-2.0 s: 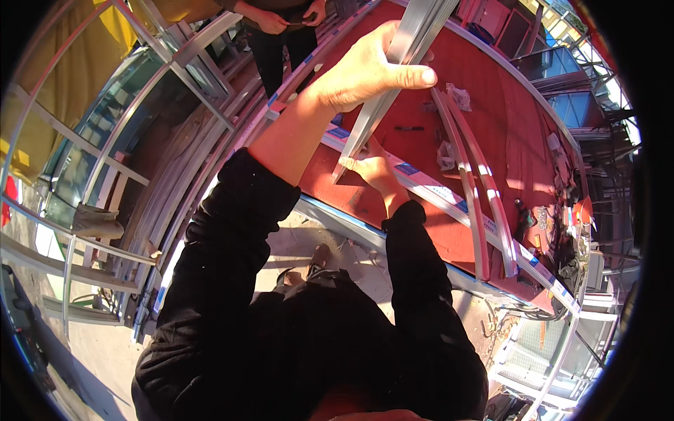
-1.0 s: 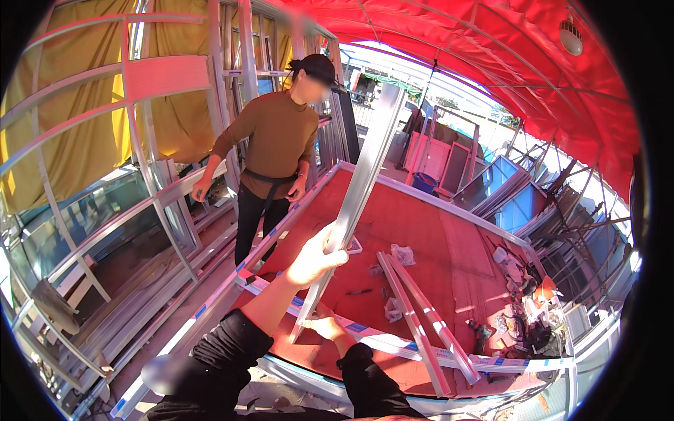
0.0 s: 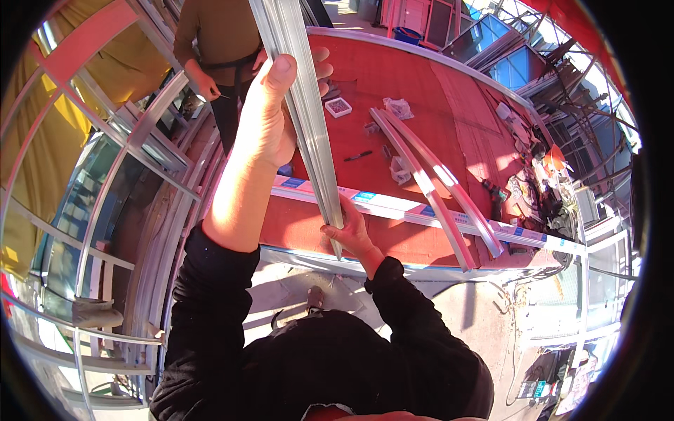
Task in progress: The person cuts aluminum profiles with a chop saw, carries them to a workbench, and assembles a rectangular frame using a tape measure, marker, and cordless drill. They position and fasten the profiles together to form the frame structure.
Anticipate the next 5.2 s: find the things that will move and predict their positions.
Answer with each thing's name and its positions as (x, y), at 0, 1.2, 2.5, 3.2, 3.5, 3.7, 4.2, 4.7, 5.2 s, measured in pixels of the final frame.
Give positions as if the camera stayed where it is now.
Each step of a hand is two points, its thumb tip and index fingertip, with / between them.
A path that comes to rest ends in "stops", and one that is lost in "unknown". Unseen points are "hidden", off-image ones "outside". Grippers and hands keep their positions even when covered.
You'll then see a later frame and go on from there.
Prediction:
short aluminum profile: (300, 105) (377, 154) (373, 149) (386, 192) stops
short aluminum profile: (312, 105) (382, 154) (378, 149) (391, 192) stops
blue tape measure: hidden hidden hidden hidden hidden hidden hidden (445, 327) (319, 308)
left hand: (281, 59)/(309, 50) (324, 229)/(325, 232) (288, 228)/(288, 231) (279, 246)/(272, 240) (308, 306)/(297, 298) (323, 309)/(312, 303) (334, 313)/(324, 311) (382, 313)/(378, 309) (310, 295)/(313, 297)
right hand: (321, 231)/(331, 195) (386, 206)/(400, 206) (378, 201)/(395, 202) (501, 259)/(508, 259) (493, 243)/(509, 242) (500, 238)/(505, 242) (494, 245)/(504, 250) (446, 324)/(445, 329) (315, 305)/(314, 290)

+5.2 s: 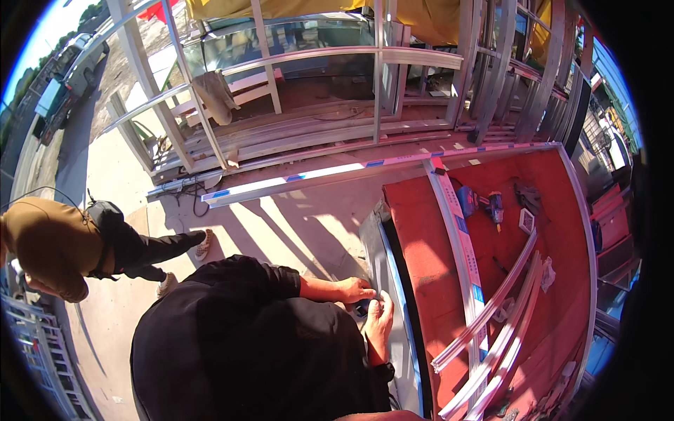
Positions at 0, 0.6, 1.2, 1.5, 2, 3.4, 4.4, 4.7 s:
blue tape measure: (365, 307) (352, 227) (359, 199) (330, 199) (359, 194) (440, 166) (437, 173) (427, 164)
left hand: (375, 293)/(370, 296) (349, 211)/(346, 221) (353, 189)/(353, 196) (328, 188)/(322, 199) (198, 209)/(200, 212) (240, 195)/(229, 192) (305, 187)/(297, 179) (302, 189)/(295, 183)
right hand: (371, 303)/(382, 295) (344, 234)/(344, 213) (355, 193)/(355, 185) (321, 203)/(323, 193) (352, 194)/(360, 195) (436, 164)/(445, 163) (428, 177)/(429, 178) (416, 167)/(418, 168)

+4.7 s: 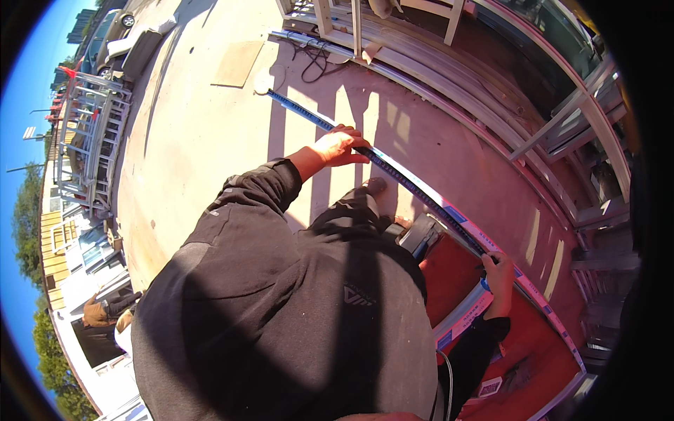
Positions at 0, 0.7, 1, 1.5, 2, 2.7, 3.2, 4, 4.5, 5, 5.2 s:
short aluminum profile: (467, 401) (467, 401) (467, 401) (467, 401) (467, 401) (467, 401) (467, 401) (438, 410) outside outside outside
short aluminum profile: (467, 403) (467, 403) (467, 403) (467, 403) (467, 403) (467, 403) (467, 403) (434, 417) outside outside outside
blue tape measure: (489, 276) (497, 277) (514, 282) (507, 277) (512, 280) (426, 313) (417, 377) (459, 355) stops
left hand: (366, 163)/(367, 149) (359, 157)/(367, 144) (365, 157)/(372, 145) (371, 160)/(379, 149) (376, 162)/(384, 153) (398, 216)/(404, 204) (473, 339)/(483, 347) (479, 384)/(499, 381) unknown
right hand: (486, 257)/(488, 258) (499, 267)/(502, 267) (510, 278)/(516, 284) (509, 275)/(515, 282) (509, 276)/(516, 281) (437, 304)/(437, 299) (436, 378)/(435, 373) (412, 392)/(417, 399) (461, 405)/outside (474, 407)/outside outside

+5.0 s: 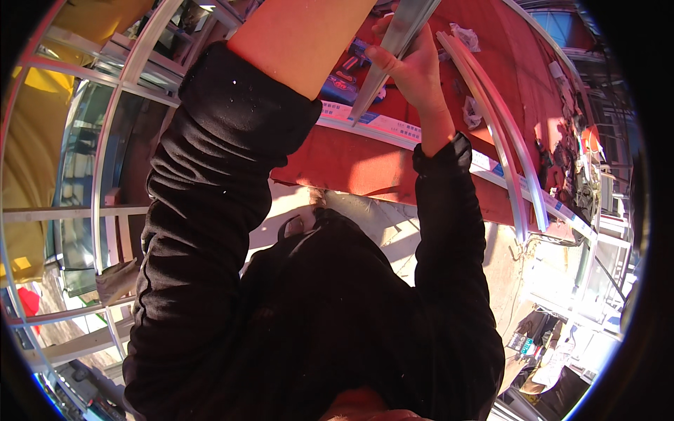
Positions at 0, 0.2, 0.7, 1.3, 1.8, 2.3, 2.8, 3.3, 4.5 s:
short aluminum profile: (400, 29) outside hidden hidden hidden outside outside (206, 33) (267, 249)
short aluminum profile: (409, 32) outside hidden hidden hidden (477, 35) (441, 76) (441, 99) (441, 99)
right hand: (366, 54)/(388, 20) (385, 55)/(390, 22) (394, 52)/(388, 23) (396, 55)/(391, 22) (396, 55)/(393, 25) (462, 59)/(470, 66) (438, 103)/(453, 108) (358, 52)/(366, 40) (285, 165)/(284, 170)

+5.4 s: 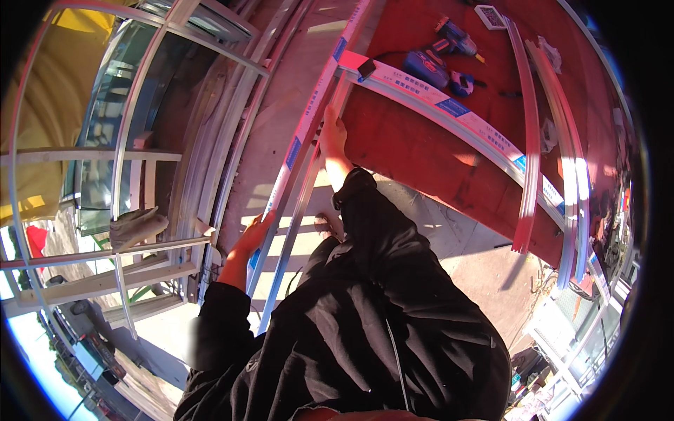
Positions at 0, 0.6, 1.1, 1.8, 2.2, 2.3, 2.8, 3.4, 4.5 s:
short aluminum profile: (305, 189) (301, 197) (308, 182) (317, 169) (305, 199) (304, 199) (285, 243) (288, 244) (309, 175)
left hand: (271, 213)/(273, 217) (279, 212)/(271, 213) (289, 227)/(273, 216) (300, 198)/(291, 197) (283, 237)/(272, 232) (283, 239)/(273, 239) (258, 304)/(249, 303) (250, 331)/(245, 335) (283, 240)/(272, 226)
right hand: (331, 105)/(323, 113) (334, 105)/(319, 116) (354, 86)/(328, 90) (352, 85)/(333, 92) (351, 81)/(333, 86) (351, 78)/(333, 84) (344, 68)/(333, 88) (342, 89)/(338, 91) (319, 146)/(316, 152)

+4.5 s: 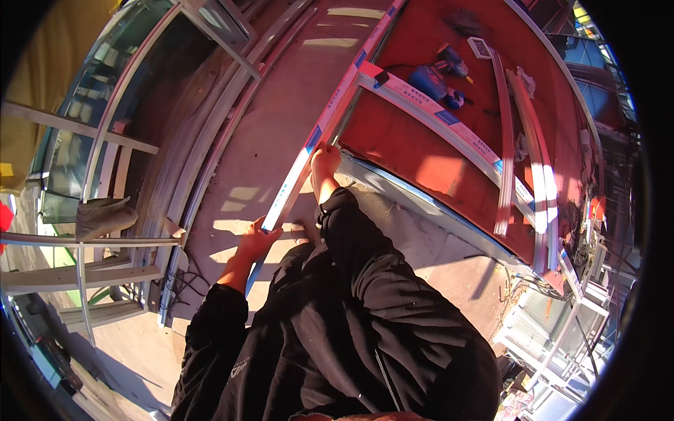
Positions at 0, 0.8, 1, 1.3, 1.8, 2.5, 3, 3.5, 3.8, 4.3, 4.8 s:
short aluminum profile: (306, 171) (318, 121) (319, 115) hidden hidden hidden hidden hidden hidden hidden hidden
short aluminum profile: (507, 142) (513, 128) (508, 142) (508, 134) (520, 130) (563, 339) (532, 343) (532, 342) (545, 344) (554, 337) (558, 334)
left hand: (280, 232)/(266, 218) (321, 129)/(305, 126) (322, 124)/(305, 123) (338, 90)/(322, 85) (334, 88)/(321, 77) (547, 335)/(553, 328) (530, 332)/(530, 333) (541, 337)/(547, 340) (559, 329)/(554, 325) (568, 311)/(564, 310) (570, 307)/(567, 308)
right hand: (321, 142)/(317, 148) (498, 183)/(507, 175) (500, 188)/(514, 185) (490, 187)/(506, 182) (496, 201)/(509, 199) (529, 316)/(539, 321) (520, 356)/(525, 358) (519, 351)/(516, 352) (531, 353)/(527, 352) (544, 348)/(538, 348) (544, 350)/(540, 348)

